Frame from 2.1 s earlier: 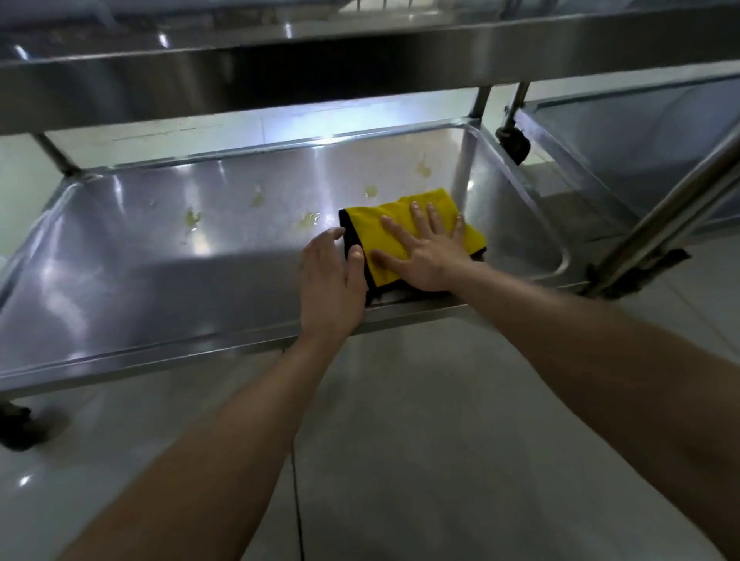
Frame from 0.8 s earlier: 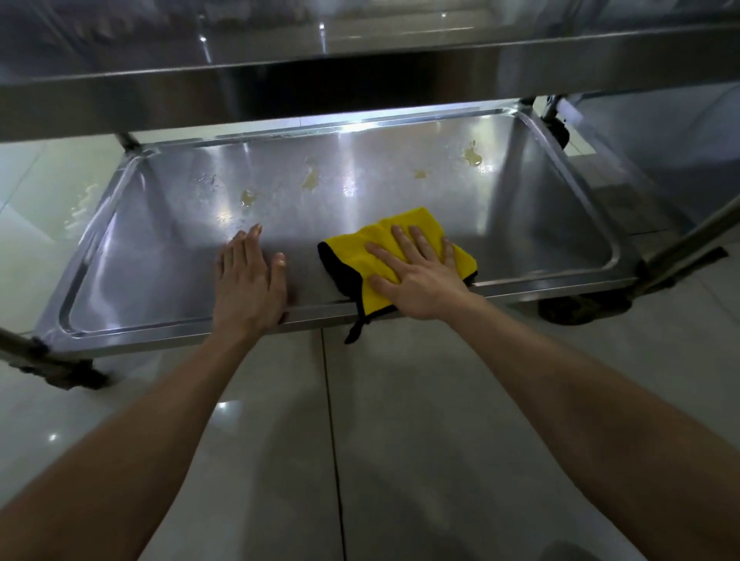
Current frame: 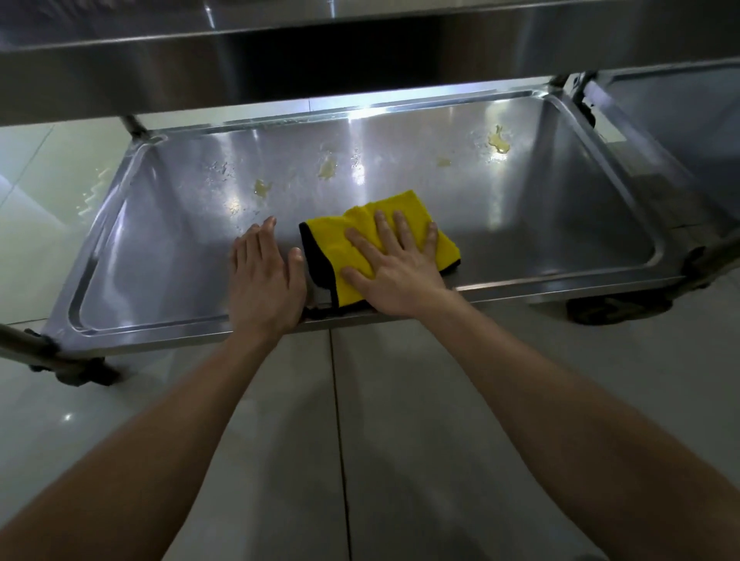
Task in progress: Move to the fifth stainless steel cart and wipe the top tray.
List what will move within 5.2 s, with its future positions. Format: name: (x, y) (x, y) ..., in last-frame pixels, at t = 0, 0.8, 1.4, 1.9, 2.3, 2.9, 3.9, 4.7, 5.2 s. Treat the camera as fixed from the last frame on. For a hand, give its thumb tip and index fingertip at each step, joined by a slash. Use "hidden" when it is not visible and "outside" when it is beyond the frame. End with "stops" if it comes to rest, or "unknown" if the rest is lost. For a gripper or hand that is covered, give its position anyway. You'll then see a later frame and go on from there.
yellow cloth with black trim: (376, 249) (346, 209) (350, 272) (302, 233) (254, 227) (247, 286) (153, 224) (301, 267) (297, 259)
left hand: (290, 250)/(269, 223) (292, 247)/(269, 220) (213, 255)/(204, 246) (174, 268)/(153, 249) (153, 266)/(127, 246) (21, 321)/(7, 353) outside (59, 279)/(14, 301) (136, 258)/(93, 263)
right hand: (344, 267)/(353, 226) (306, 220)/(327, 187) (323, 294)/(323, 249) (258, 251)/(276, 209) (216, 245)/(227, 208) (214, 319)/(214, 274) (94, 248)/(118, 208) (264, 291)/(267, 249) (260, 284)/(262, 239)

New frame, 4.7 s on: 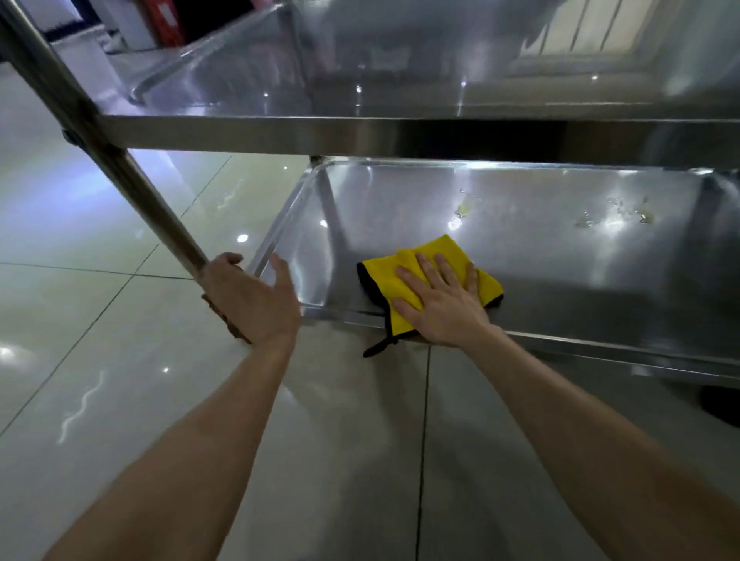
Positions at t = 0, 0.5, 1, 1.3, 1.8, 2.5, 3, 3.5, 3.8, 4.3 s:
yellow cloth with black trim: (428, 285) (426, 277) (334, 227) (357, 239) (512, 265) (717, 288) (651, 312) (630, 293) (653, 291) (693, 320)
left hand: (269, 252)/(238, 261) (303, 249)/(270, 247) (290, 258)/(266, 252) (293, 257)/(269, 253) (395, 247)/(371, 234) (477, 263)/(449, 247) (489, 270)/(462, 254) (485, 264)/(462, 243) (482, 254)/(457, 235) (487, 258)/(459, 242)
right hand: (395, 297)/(401, 263) (393, 290)/(398, 255) (302, 239)/(312, 214) (328, 245)/(337, 220) (478, 267)/(490, 239) (671, 280)/(689, 257) (624, 323)/(628, 295) (604, 302)/(606, 277) (647, 301)/(638, 274) (656, 321)/(668, 306)

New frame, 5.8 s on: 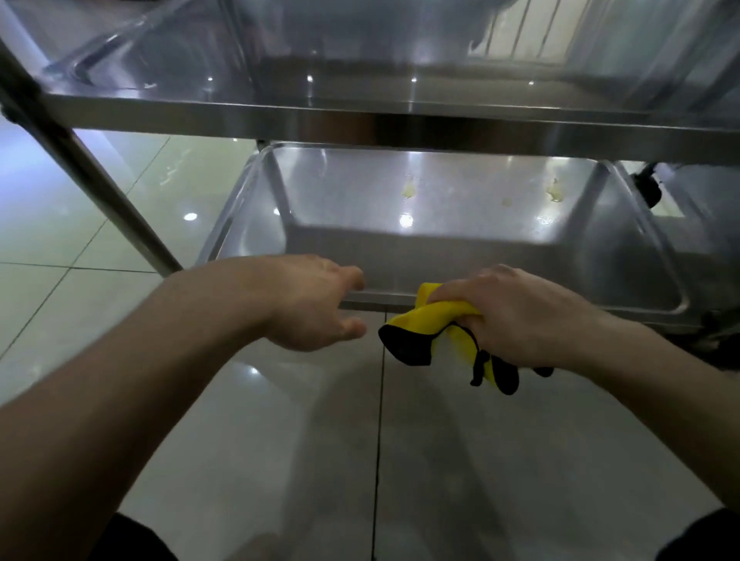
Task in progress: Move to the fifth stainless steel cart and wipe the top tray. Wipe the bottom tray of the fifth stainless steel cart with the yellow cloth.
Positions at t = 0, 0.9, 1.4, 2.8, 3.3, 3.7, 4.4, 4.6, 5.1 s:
yellow cloth with black trim: (453, 326) hidden hidden outside outside outside outside outside outside

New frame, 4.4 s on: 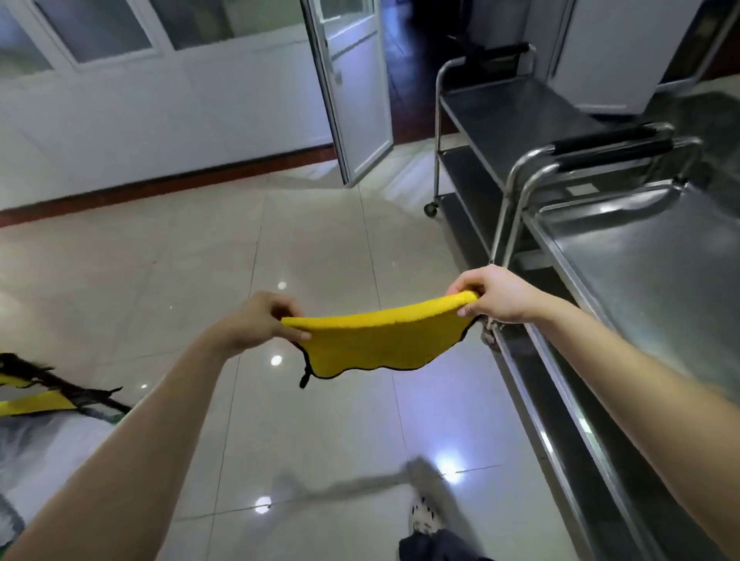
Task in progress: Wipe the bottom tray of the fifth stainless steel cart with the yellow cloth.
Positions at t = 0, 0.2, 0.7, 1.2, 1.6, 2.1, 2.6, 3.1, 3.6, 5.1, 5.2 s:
yellow cloth with black trim: (379, 335) (383, 282) (420, 211) (460, 241) (483, 239) (476, 199) (470, 227) (472, 288) (478, 343) (561, 392) (571, 389)
left hand: (303, 344)/(297, 331) (320, 286)/(310, 274) (383, 191)/(380, 195) (437, 223)/(435, 227) (471, 224)/(471, 225) (489, 188)/(492, 185) (476, 216)/(496, 210) (465, 282)/(472, 287) (478, 328)/(491, 325) (507, 304)/(502, 300) (507, 304)/(502, 300)
right hand: (463, 315)/(453, 303) (451, 275)/(454, 273) (496, 219)/(492, 229) (536, 225)/(551, 213) (514, 215)/(524, 207) (457, 209)/(507, 207) (466, 228)/(486, 235) (479, 284)/(484, 284) (492, 363)/(502, 361) (550, 374)/(574, 383) (560, 370)/(583, 379)

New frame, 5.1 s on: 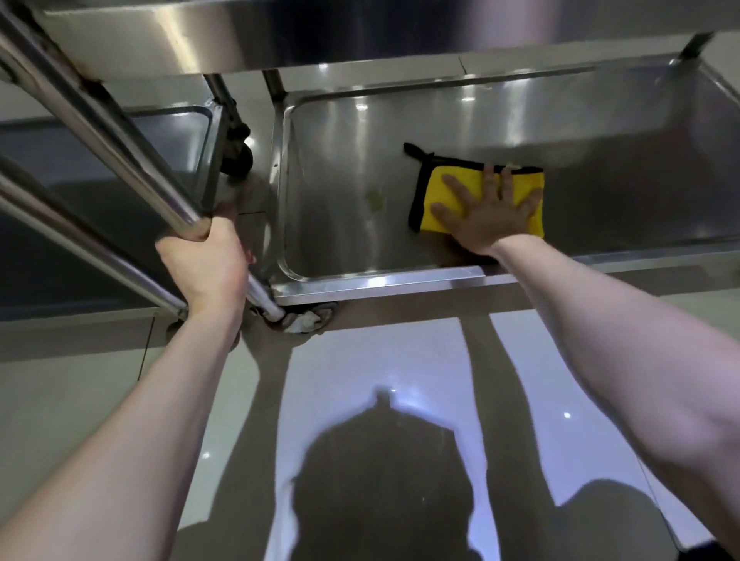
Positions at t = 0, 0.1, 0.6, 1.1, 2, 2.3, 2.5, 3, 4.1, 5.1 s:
yellow cloth with black trim: (478, 199) (466, 182) (329, 243) (421, 178) (396, 227) (563, 218) (557, 218) (603, 187) (530, 221) (658, 213)
left hand: (218, 216)/(197, 229) (219, 214)/(196, 229) (218, 210)/(197, 231) (223, 210)/(199, 227) (218, 205)/(203, 212) (272, 217)/(228, 249) (428, 242)/(408, 259) (452, 225)/(423, 191) (453, 235)/(428, 204) (576, 196)/(559, 167)
right hand: (436, 205)/(453, 175) (424, 186)/(442, 160) (299, 264)/(297, 229) (379, 185)/(396, 157) (367, 242)/(357, 211) (526, 230)/(526, 199) (521, 230)/(520, 198) (564, 191)/(568, 160) (498, 236)/(494, 202) (628, 223)/(615, 193)

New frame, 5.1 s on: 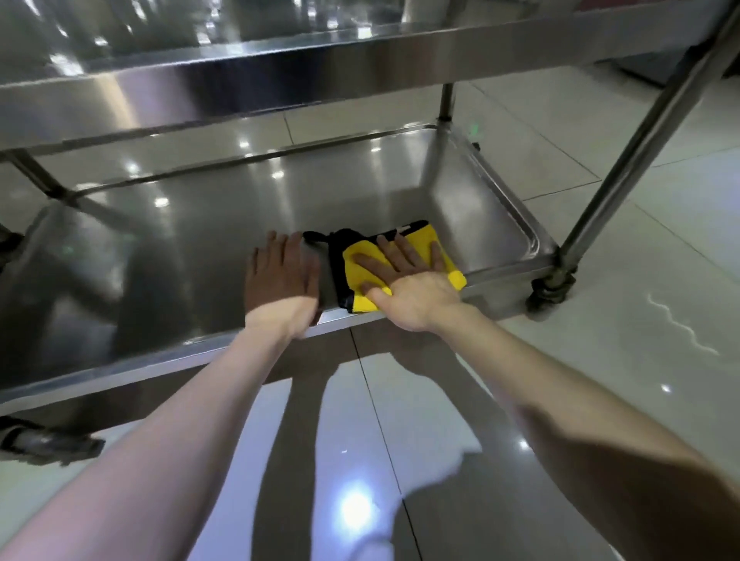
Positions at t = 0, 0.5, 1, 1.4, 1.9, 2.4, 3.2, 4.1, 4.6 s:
yellow cloth with black trim: (395, 266) (464, 203) (362, 217) (443, 242) (421, 171) (433, 232) (373, 191) (359, 287) (266, 296)
left hand: (306, 266)/(293, 238) (304, 273)/(286, 252) (304, 273)/(283, 248) (306, 274)/(285, 257) (309, 274)/(290, 256) (306, 271)/(289, 259) (303, 263)/(294, 249) (171, 331)/(173, 329) (170, 358)/(156, 307)
right hand: (366, 282)/(358, 253) (434, 208)/(435, 187) (330, 226)/(333, 201) (412, 251)/(411, 222) (387, 178)/(396, 160) (410, 242)/(402, 218) (343, 202)/(344, 181) (333, 326)/(326, 287) (225, 322)/(227, 284)

